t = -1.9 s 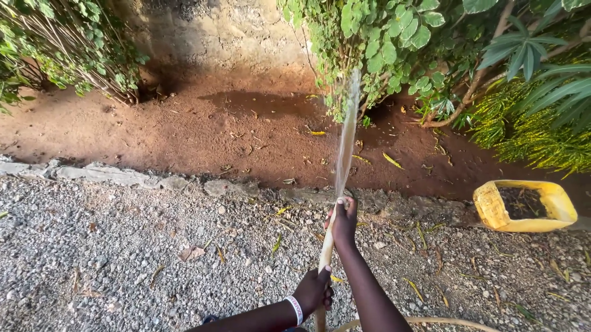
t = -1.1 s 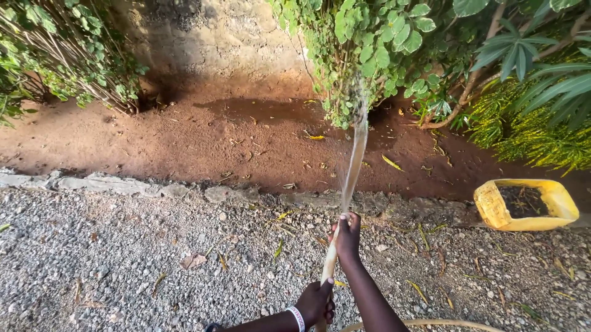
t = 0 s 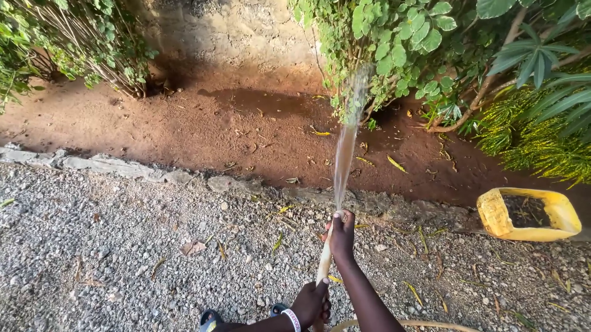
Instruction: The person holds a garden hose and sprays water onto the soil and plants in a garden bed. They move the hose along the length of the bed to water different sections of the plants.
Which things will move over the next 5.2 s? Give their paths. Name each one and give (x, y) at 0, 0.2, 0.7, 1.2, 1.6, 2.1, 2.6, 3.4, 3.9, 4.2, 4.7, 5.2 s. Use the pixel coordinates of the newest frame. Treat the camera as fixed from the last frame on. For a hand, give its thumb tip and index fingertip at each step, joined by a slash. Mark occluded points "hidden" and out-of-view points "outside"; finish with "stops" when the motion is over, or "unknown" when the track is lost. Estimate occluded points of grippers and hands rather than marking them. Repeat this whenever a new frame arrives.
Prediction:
beige garden hose: (324, 265) (325, 264) (328, 266) (320, 275) (303, 275) (288, 274) (288, 267) (307, 260) (307, 259) (306, 260) (302, 263) (303, 264)
left hand: (327, 278)/(326, 297) (328, 277)/(326, 296) (330, 281)/(328, 298) (322, 289)/(318, 309) (305, 289)/(301, 308) (290, 291)/(286, 311) (292, 283)/(287, 301) (308, 276)/(306, 296) (308, 275)/(307, 294) (307, 276)/(305, 297) (303, 281)/(300, 300) (303, 280)/(301, 299)
right hand: (337, 214)/(336, 212) (339, 213)/(339, 211) (345, 217)/(345, 214) (341, 225)/(341, 222) (323, 222)/(325, 220) (308, 222)/(309, 221) (306, 215)/(308, 212) (323, 212)/(323, 210) (322, 212)/(323, 208) (322, 213)/(322, 209) stops

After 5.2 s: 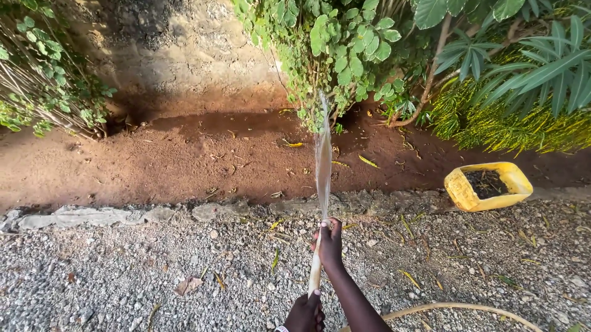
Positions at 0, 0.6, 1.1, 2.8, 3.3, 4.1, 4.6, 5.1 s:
beige garden hose: (315, 272) (315, 270) (315, 270) (330, 265) (335, 264) (316, 255) (320, 246) (321, 254)
right hand: (324, 223)/(323, 221) (324, 221)/(323, 219) (323, 221)/(322, 219) (338, 208)/(336, 209) (341, 212)/(338, 212) (327, 197)/(323, 198) (328, 194)/(326, 194) (334, 209)/(329, 204)

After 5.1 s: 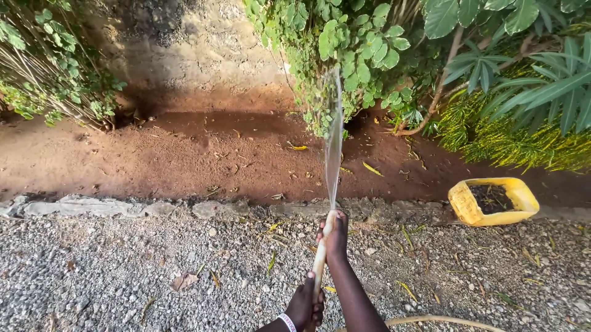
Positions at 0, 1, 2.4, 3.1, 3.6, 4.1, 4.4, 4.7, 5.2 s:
beige garden hose: (319, 262) (311, 274) (313, 269) (318, 275) (318, 274) (315, 272) (310, 274) (309, 272) (311, 268)
left hand: (310, 271)/(320, 301) (302, 282)/(310, 312) (305, 278)/(315, 304) (310, 282)/(321, 312) (309, 282)/(319, 311) (306, 281)/(315, 310) (301, 284)/(311, 313) (299, 283)/(310, 313) (304, 280)/(313, 309)
right hand: (336, 217)/(331, 212) (326, 227)/(322, 226) (322, 226)/(318, 226) (330, 231)/(326, 231) (331, 232)/(327, 232) (327, 231)/(325, 230) (321, 232)/(319, 231) (318, 230)/(316, 229) (322, 225)/(319, 221)

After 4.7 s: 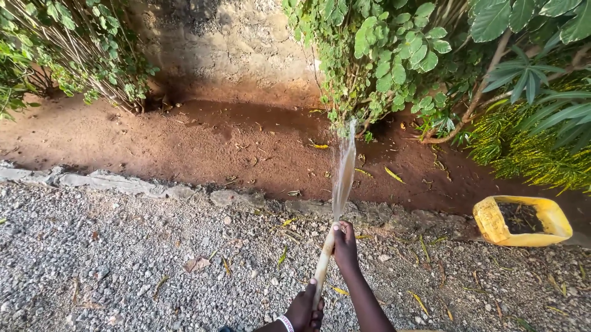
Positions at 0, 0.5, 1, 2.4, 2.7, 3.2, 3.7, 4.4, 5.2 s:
beige garden hose: (322, 267) (325, 264) (333, 264) (343, 271) (346, 274) (341, 261) (317, 258) (272, 260) (251, 266)
left hand: (312, 276)/(320, 307) (316, 274)/(323, 304) (324, 273)/(331, 299) (336, 280)/(343, 310) (338, 285)/(346, 314) (332, 267)/(336, 299) (308, 265)/(309, 296) (259, 271)/(260, 298) (240, 274)/(235, 305)
right hand: (335, 227)/(334, 226) (340, 222)/(337, 218) (351, 223)/(346, 219) (358, 229)/(353, 226) (361, 231)/(355, 228) (366, 219)/(361, 215) (345, 217)/(342, 215) (297, 224)/(302, 216) (271, 238)/(288, 224)

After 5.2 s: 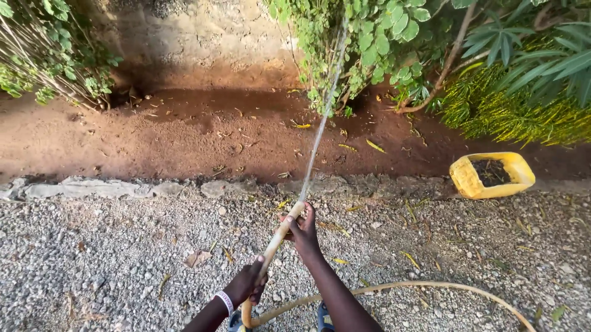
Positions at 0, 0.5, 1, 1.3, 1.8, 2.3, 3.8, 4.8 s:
beige garden hose: (272, 247) (316, 241) (324, 231) (319, 230) (317, 227) (316, 234) (316, 245) (314, 246)
left hand: (262, 256)/(262, 285) (308, 254)/(312, 281) (323, 246)/(327, 264) (318, 244)/(320, 261) (316, 238)/(318, 257) (314, 245)/(315, 264) (315, 257)/(315, 275) (313, 257)/(314, 277)
right hand: (288, 218)/(301, 203) (326, 212)/(334, 196) (330, 205)/(335, 188) (327, 202)/(332, 187) (325, 201)/(331, 187) (326, 210)/(333, 196) (326, 219)/(331, 206) (323, 220)/(328, 208)

